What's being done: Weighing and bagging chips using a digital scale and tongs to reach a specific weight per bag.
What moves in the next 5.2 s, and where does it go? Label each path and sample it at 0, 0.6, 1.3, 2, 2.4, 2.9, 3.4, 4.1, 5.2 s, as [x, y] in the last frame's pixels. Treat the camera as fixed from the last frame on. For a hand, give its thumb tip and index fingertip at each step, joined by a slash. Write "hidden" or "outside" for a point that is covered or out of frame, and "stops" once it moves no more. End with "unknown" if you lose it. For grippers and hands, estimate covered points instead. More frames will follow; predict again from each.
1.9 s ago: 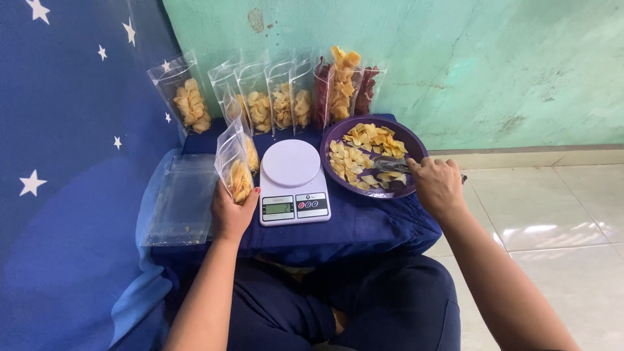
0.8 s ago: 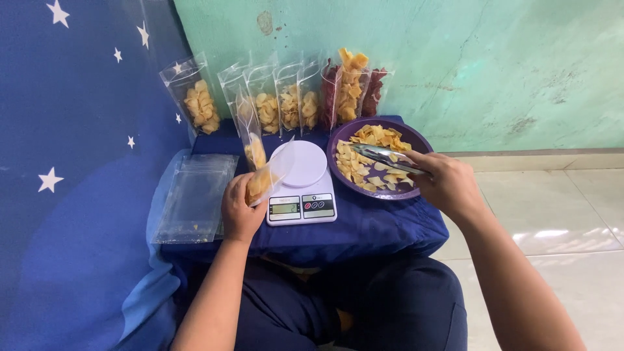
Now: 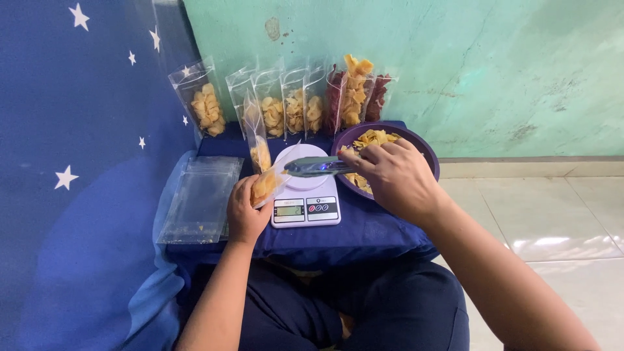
clear zip pouch of yellow chips: [272, 179] [262, 177] [244, 169] [247, 169] [297, 138] [302, 142] stops
metal tongs: [330, 166] [316, 154] [366, 195] stops
left hand: [271, 198]/[258, 176] [273, 196]/[251, 177] [266, 188]/[245, 181] [273, 188]/[246, 180] [313, 159]/[294, 147] [268, 176]/[259, 168] [269, 180]/[263, 186] [271, 182]/[264, 187] [293, 187]/[272, 168]
right hand: [366, 170]/[343, 155] [347, 165]/[331, 138] [375, 215]/[379, 192] [378, 213]/[388, 192] [378, 212]/[390, 194] [377, 210]/[388, 193] stops

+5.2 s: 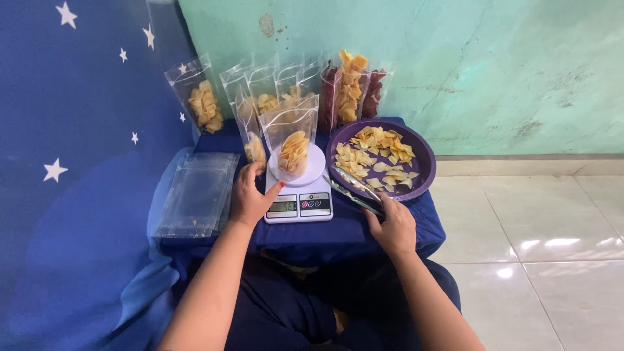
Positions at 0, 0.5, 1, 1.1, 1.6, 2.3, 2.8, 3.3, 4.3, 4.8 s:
clear zip pouch of yellow chips: [292, 139] [290, 137] [271, 171] [273, 172] [274, 172] [272, 171] [273, 172] [272, 174] [278, 179] [279, 180]
metal tongs: [358, 191] [358, 193] [363, 191] [374, 190] [395, 163] [395, 155] [412, 164] [406, 162] [346, 164] [303, 168]
left hand: [283, 184]/[262, 165] [301, 169]/[283, 151] [265, 189]/[253, 173] [266, 191]/[254, 174] [263, 192]/[252, 172] [265, 191]/[251, 171] [265, 192]/[251, 172] [265, 193]/[252, 173] [261, 195]/[255, 175] [263, 196]/[257, 176]
right hand: [364, 211]/[378, 193] [365, 212]/[375, 192] [369, 212]/[379, 188] [373, 212]/[386, 188] [412, 176]/[409, 159] [411, 163]/[412, 161] [426, 183]/[424, 165] [420, 180]/[420, 162] [384, 163]/[365, 158] [331, 167]/[313, 162]

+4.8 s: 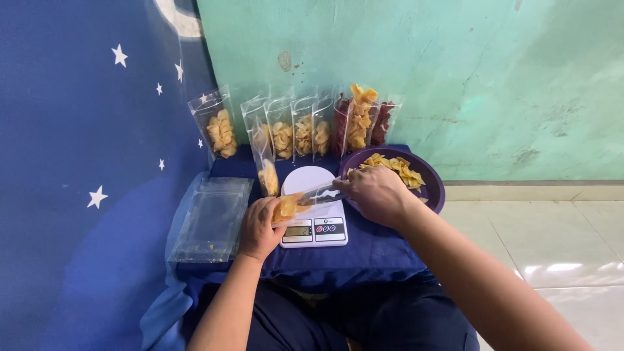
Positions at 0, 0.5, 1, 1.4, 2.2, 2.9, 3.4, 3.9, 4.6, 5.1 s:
clear zip pouch of yellow chips: [302, 203] [294, 193] [304, 170] [311, 162] [312, 164] [312, 164] [311, 160] [303, 160] [256, 187] [264, 196]
metal tongs: [330, 192] [380, 185] [395, 208] stops
left hand: [284, 218]/[280, 199] [289, 216]/[275, 197] [314, 199]/[301, 181] [315, 193]/[296, 169] [263, 205]/[275, 204] [276, 204]/[278, 204] [320, 189]/[286, 163] [317, 189]/[303, 172] [285, 210]/[264, 197] [291, 230]/[259, 194]
right hand: [357, 191]/[339, 186] [405, 205]/[396, 174] [400, 236]/[413, 213] [396, 236]/[409, 213] [394, 232]/[410, 210] stops

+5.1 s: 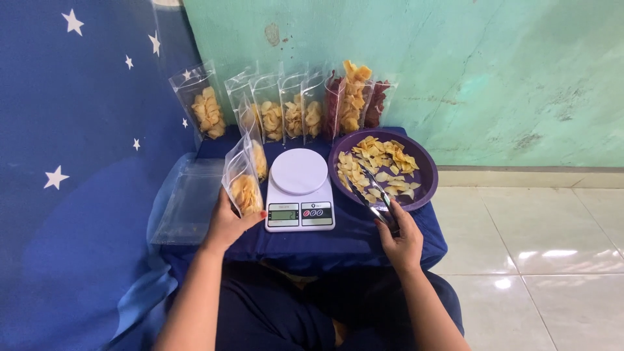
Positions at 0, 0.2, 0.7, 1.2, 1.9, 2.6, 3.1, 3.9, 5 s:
clear zip pouch of yellow chips: [243, 180] [243, 180] [234, 177] [241, 175] [256, 182] [267, 181] stops
metal tongs: [377, 198] [376, 197] [376, 198] [377, 198] [403, 191] [395, 177] [393, 177] [409, 182] [393, 187]
left hand: [271, 216]/[239, 179] [264, 215]/[245, 164] [265, 203]/[241, 170] [271, 208]/[244, 181] [261, 199]/[242, 179] [260, 205]/[250, 180] stops
right hand: [374, 220]/[392, 199] [375, 220]/[391, 198] [374, 219]/[391, 198] [375, 219]/[391, 198] [404, 214]/[416, 192] [398, 196]/[407, 188] [404, 197]/[411, 190] [418, 199]/[426, 190] [407, 203]/[408, 189]

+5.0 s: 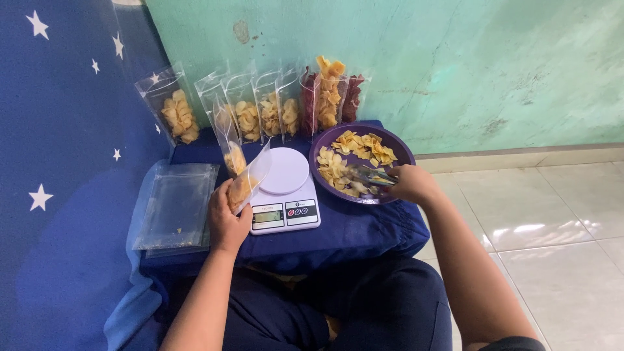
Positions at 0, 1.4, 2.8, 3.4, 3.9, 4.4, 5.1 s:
metal tongs: [375, 176] [366, 156] [366, 150] [352, 162] [345, 157] [350, 147] [354, 157]
right hand: [389, 191]/[390, 177] [383, 174]/[380, 157] [381, 166]/[380, 151] [374, 174]/[367, 161] [366, 171]/[362, 161] [367, 162]/[364, 148] [374, 168]/[373, 164]

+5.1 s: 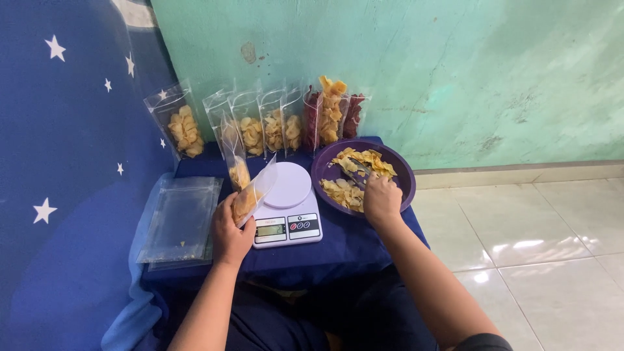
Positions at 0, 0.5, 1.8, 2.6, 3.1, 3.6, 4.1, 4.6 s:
metal tongs: [357, 174] [370, 173] [384, 170] [375, 182] [374, 183] [375, 177] [374, 184] [372, 183]
right hand: [377, 184]/[376, 181] [388, 188]/[389, 182] [391, 187]/[396, 174] [399, 188]/[390, 178] [398, 196]/[387, 185] [401, 194]/[389, 177] [396, 190]/[387, 182] [397, 195]/[388, 184]

